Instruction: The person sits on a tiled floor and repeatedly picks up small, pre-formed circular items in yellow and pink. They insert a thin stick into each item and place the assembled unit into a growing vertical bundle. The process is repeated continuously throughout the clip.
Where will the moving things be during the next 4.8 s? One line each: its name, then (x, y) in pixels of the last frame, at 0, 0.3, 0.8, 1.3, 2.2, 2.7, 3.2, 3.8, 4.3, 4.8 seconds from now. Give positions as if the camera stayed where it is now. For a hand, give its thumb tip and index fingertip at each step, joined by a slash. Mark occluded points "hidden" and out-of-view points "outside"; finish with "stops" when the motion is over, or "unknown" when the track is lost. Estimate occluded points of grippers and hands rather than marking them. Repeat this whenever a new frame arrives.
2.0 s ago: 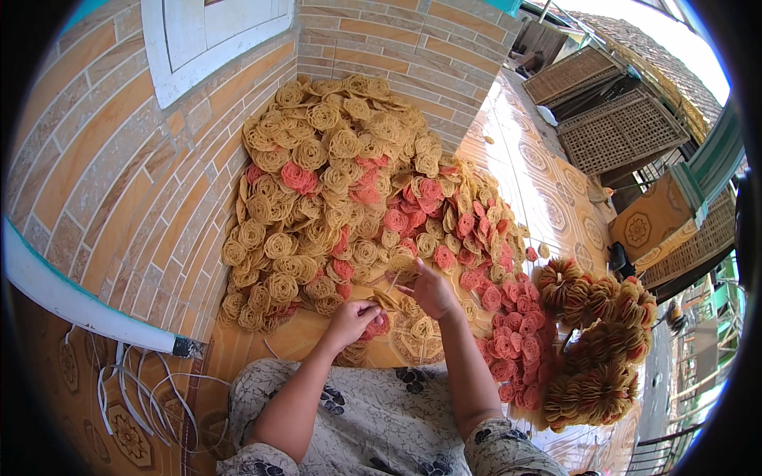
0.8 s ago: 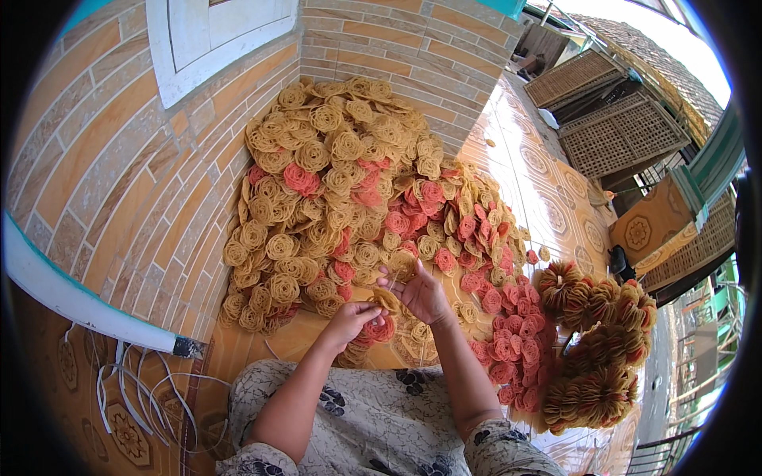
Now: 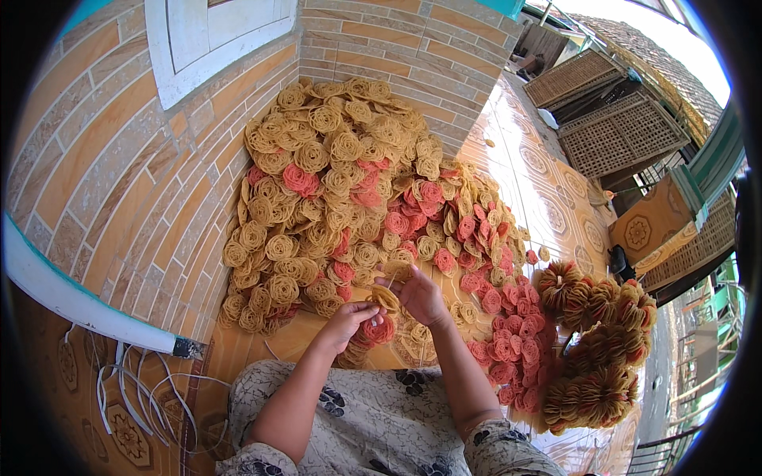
left hand: (376, 307)/(384, 311) (374, 307)/(377, 309) (367, 308)/(366, 308) (376, 311)/(375, 316) (377, 313)/(375, 316) (375, 312)/(374, 312) (374, 310)/(372, 314) (378, 312)/(376, 314) (374, 305)/(372, 305) (368, 297)/(370, 299)
right hand: (415, 262)/(390, 260) (388, 289)/(388, 258) (407, 283)/(408, 280) (415, 274)/(414, 271) (408, 281)/(400, 280) (405, 286)/(411, 269) (416, 271)/(400, 273) (421, 269)/(401, 269) (417, 267)/(409, 260) (398, 306)/(382, 292)

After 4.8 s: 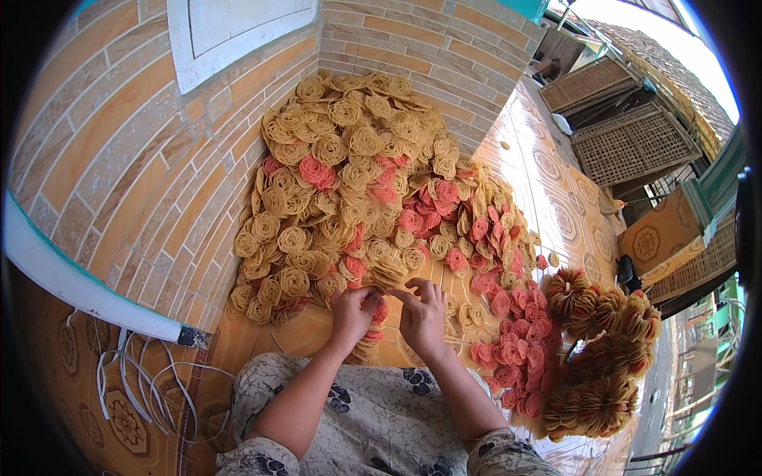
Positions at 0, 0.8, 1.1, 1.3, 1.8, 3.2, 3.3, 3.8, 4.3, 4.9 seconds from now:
string of threaded yellow and pink crackers: (377, 312) (380, 316) (393, 315) (393, 316) (398, 306) (400, 304) (383, 315) (384, 316) (382, 317) (412, 314)
thin wooden threading stick: (389, 289) (415, 292) (424, 293) (429, 293) hidden hidden hidden hidden hidden hidden
pink round cracker: hidden (435, 300) (432, 295) (433, 287) (418, 293) hidden hidden hidden hidden hidden
left hand: (379, 294)/(381, 296) (384, 302)/(383, 304) (391, 317)/(388, 314) (391, 317)/(388, 315) (388, 314)/(386, 312) (395, 309)/(394, 307) (365, 299)/(360, 296) (276, 326)/(266, 324) (248, 287)/(251, 293) (285, 285)/(288, 295)
right hand: (409, 304)/(394, 289) (449, 301)/(453, 292) (438, 287)/(442, 288) (445, 278)/(444, 280) (434, 281)/(433, 280) (434, 285)/(437, 277) (443, 289)/(446, 285) (448, 293)/(455, 293) (449, 293)/(454, 293) (506, 263)/(514, 270)

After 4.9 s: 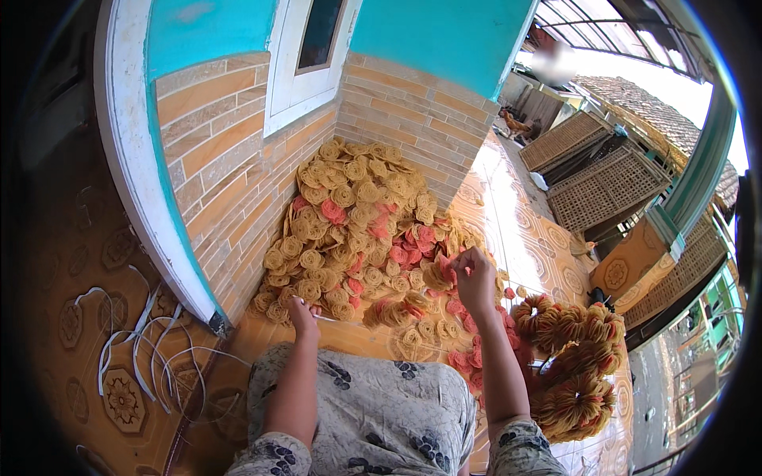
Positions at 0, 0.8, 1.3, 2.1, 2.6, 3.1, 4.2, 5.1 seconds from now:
string of threaded yellow and pink crackers: (399, 309) (406, 307) (392, 323) (326, 313) (360, 355) (362, 353) (370, 346) (371, 341)
thin wooden threading stick: hidden (418, 294) (401, 302) (347, 281) (375, 300) (380, 289) (382, 293) (380, 297)
left hand: (299, 296)/(301, 304) (407, 323)/(395, 294) (403, 309)/(400, 297) (335, 298)/(334, 305) (359, 321)/(358, 325) (373, 307)/(369, 308) (373, 310)/(372, 316) (372, 310)/(372, 315)
right hand: (460, 262)/(465, 265) (422, 291)/(436, 300) (415, 288)/(431, 298) (347, 309)/(346, 292) (356, 298)/(356, 285) (406, 308)/(409, 298) (395, 303)/(392, 291) (400, 281)/(398, 281)

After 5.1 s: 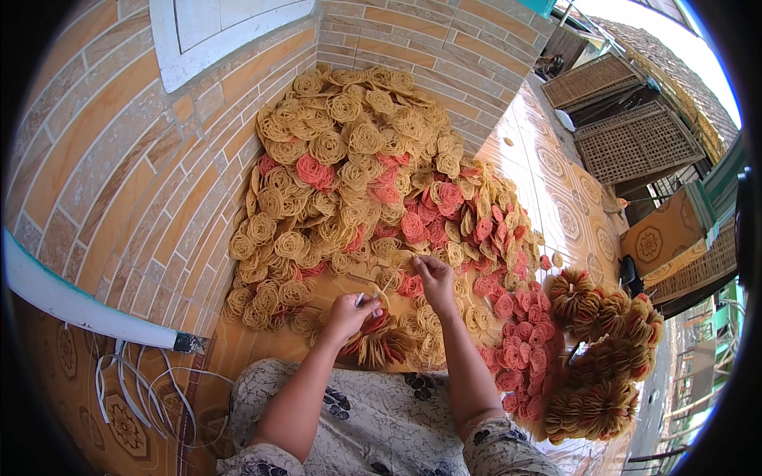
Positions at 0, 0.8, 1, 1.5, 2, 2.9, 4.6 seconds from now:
thin wooden threading stick: (389, 281) (389, 273) (392, 275) (411, 289) (422, 301) hidden hidden
left hand: (379, 301)/(379, 305) (373, 297)/(373, 303) (375, 300)/(375, 305) (389, 312)/(387, 315) (397, 323)/(394, 326) (398, 317)/(396, 321) (393, 316)/(390, 319)
right hand: (416, 259)/(413, 257) (402, 272)/(405, 272) (411, 263)/(403, 273) (433, 311)/(426, 292) (443, 290)/(446, 291) (439, 288)/(444, 290) (438, 286)/(440, 285)

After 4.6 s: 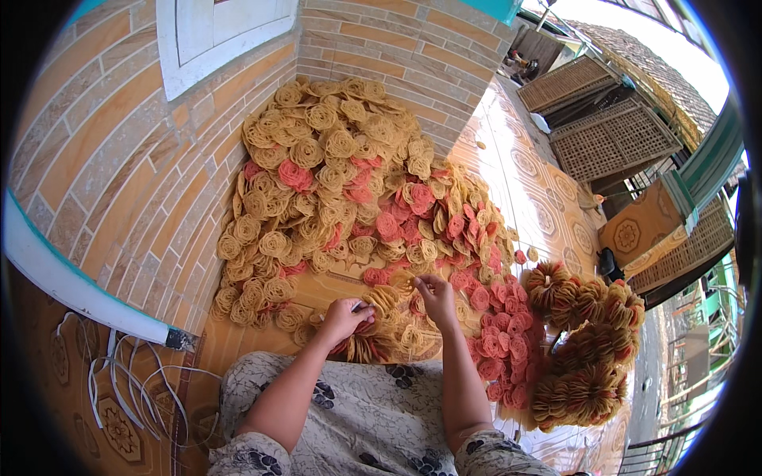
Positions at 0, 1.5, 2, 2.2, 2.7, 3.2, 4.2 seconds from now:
thin wooden threading stick: hidden (396, 300) (360, 284) (363, 284) (367, 285) (372, 280) (385, 288)
pink round cracker: hidden (373, 278) (377, 276) (378, 277) (359, 298) (362, 299) (372, 307)
pink round cracker: hidden hidden hidden hidden (386, 281) (382, 265) (377, 304)
left hand: (372, 310)/(370, 313) (382, 314)/(382, 309) (351, 300)/(352, 304) (353, 302)/(354, 306) (356, 302)/(359, 303) (358, 304)/(360, 304) (371, 311)/(370, 310)
right hand: (414, 280)/(416, 279) (408, 282)/(424, 278) (378, 282)/(389, 271) (383, 275)/(388, 273) (385, 283)/(389, 277) (391, 267)/(389, 271) (391, 310)/(398, 294)

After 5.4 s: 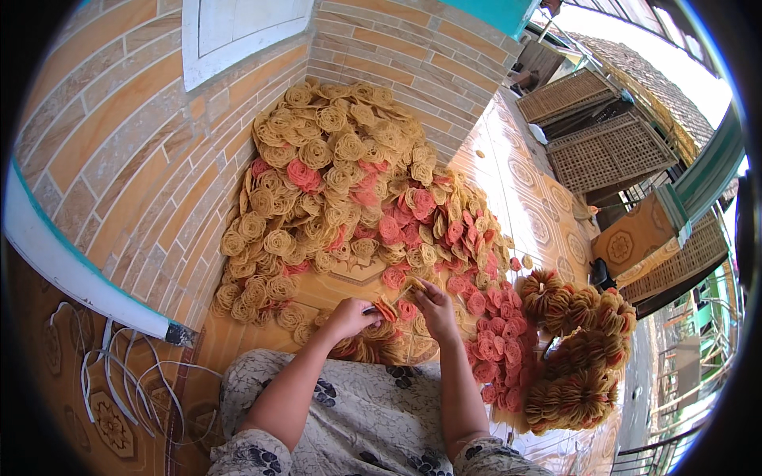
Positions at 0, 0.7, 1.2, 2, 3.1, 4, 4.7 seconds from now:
string of threaded yellow and pink crackers: (371, 344) (373, 345) (371, 344) (373, 343) (379, 336) (381, 328) (373, 336)
thin wooden threading stick: (401, 295) hidden hidden hidden hidden (411, 315) hidden
left hand: (383, 316)/(380, 315) (382, 317)/(378, 316) (383, 317)/(377, 317) (385, 317)/(379, 316) (364, 283)/(367, 283) (396, 304)/(402, 289) (379, 308)/(380, 308)
right hand: (417, 291)/(414, 279) (415, 295)/(412, 279) (420, 309)/(424, 303) (435, 287)/(436, 280) (429, 284)/(431, 287) (435, 295)/(438, 297) (422, 282)/(434, 278)

